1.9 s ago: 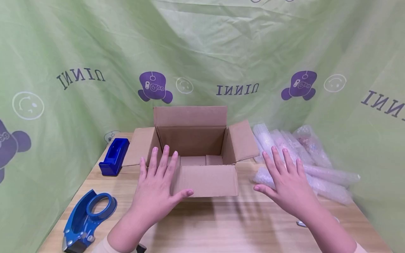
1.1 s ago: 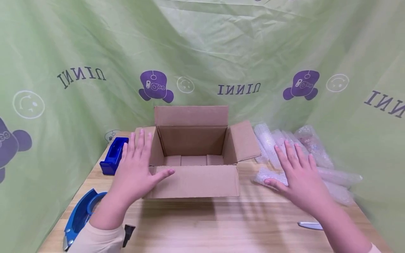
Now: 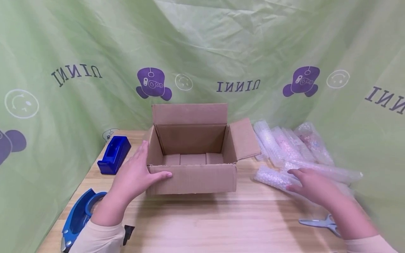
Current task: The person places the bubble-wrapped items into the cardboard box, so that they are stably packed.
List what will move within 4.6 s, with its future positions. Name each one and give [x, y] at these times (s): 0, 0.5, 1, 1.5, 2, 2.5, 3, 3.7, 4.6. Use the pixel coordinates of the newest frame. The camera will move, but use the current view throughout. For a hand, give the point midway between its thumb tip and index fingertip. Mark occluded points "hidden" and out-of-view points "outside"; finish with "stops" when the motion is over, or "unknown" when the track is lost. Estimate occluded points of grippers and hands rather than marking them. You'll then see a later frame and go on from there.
white bubble-wrapped roll: [283, 182] [284, 182] [283, 179] [291, 151] [278, 119] [243, 100] [208, 97] [196, 124] [195, 137]
right hand: [288, 182] [287, 185] [289, 180] [298, 153] [287, 125] [252, 104] [218, 102] [202, 125] [201, 136]

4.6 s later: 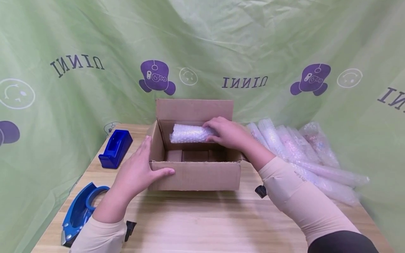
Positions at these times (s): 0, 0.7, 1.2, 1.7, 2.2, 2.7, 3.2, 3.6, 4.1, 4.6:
white bubble-wrapped roll: [199, 134] [202, 156] stops
right hand: [204, 134] [206, 136] [207, 128] [227, 115] [274, 119] [303, 153] [309, 174] [312, 180] stops

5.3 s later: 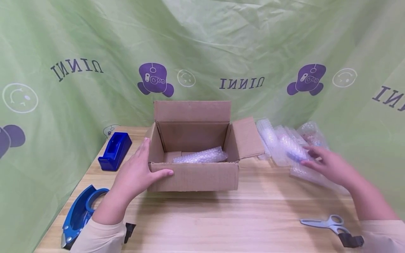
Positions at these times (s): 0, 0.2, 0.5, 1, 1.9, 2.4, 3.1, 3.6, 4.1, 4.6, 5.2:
bubble-wrapped blue item: [308, 159] [302, 148] [286, 130] [256, 110] [199, 124] [195, 147] [194, 157] hidden hidden hidden hidden
right hand: [305, 156] [303, 145] [294, 129] [266, 107] [204, 121] [195, 144] [192, 154] [199, 153] [222, 136] [254, 130] [303, 154]

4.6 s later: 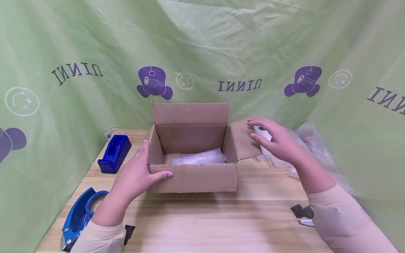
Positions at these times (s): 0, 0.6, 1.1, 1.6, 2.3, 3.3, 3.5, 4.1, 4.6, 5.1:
bubble-wrapped pale pink item: [335, 182] [335, 182] [322, 180] [321, 183] [315, 183] [268, 120] [248, 106] [199, 107] [194, 126] [193, 131]
right hand: [251, 131] [300, 154] [317, 170] [321, 178] [309, 178] [273, 118] [255, 109] [207, 110] [198, 127] [197, 132]

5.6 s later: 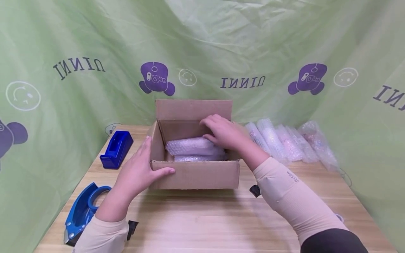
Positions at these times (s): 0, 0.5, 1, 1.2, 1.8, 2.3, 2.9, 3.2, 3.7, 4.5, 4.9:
bubble-wrapped pink and black item: [257, 138] [257, 138] [257, 138] [257, 138] [257, 138] [265, 141] [264, 141] [266, 140] [272, 131] [276, 110] [267, 100]
right hand: [203, 130] [203, 129] [219, 115] [239, 106] [267, 127] [267, 142] [268, 147] [271, 145] [280, 136] [290, 115] [284, 108]

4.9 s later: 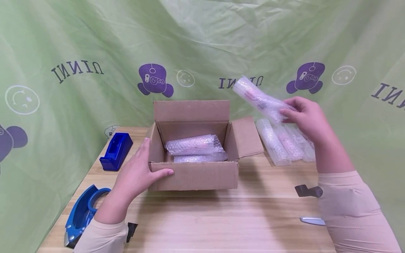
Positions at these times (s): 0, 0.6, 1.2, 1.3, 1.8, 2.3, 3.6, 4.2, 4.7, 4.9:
bubble-wrapped pink and black item: [263, 100] [232, 105] [206, 125] [205, 130] [197, 132] [195, 146] [202, 155] stops
right hand: [282, 107] [254, 110] [228, 124] [226, 126] [219, 127] [213, 140] [229, 125] [282, 123] [280, 141] [279, 145]

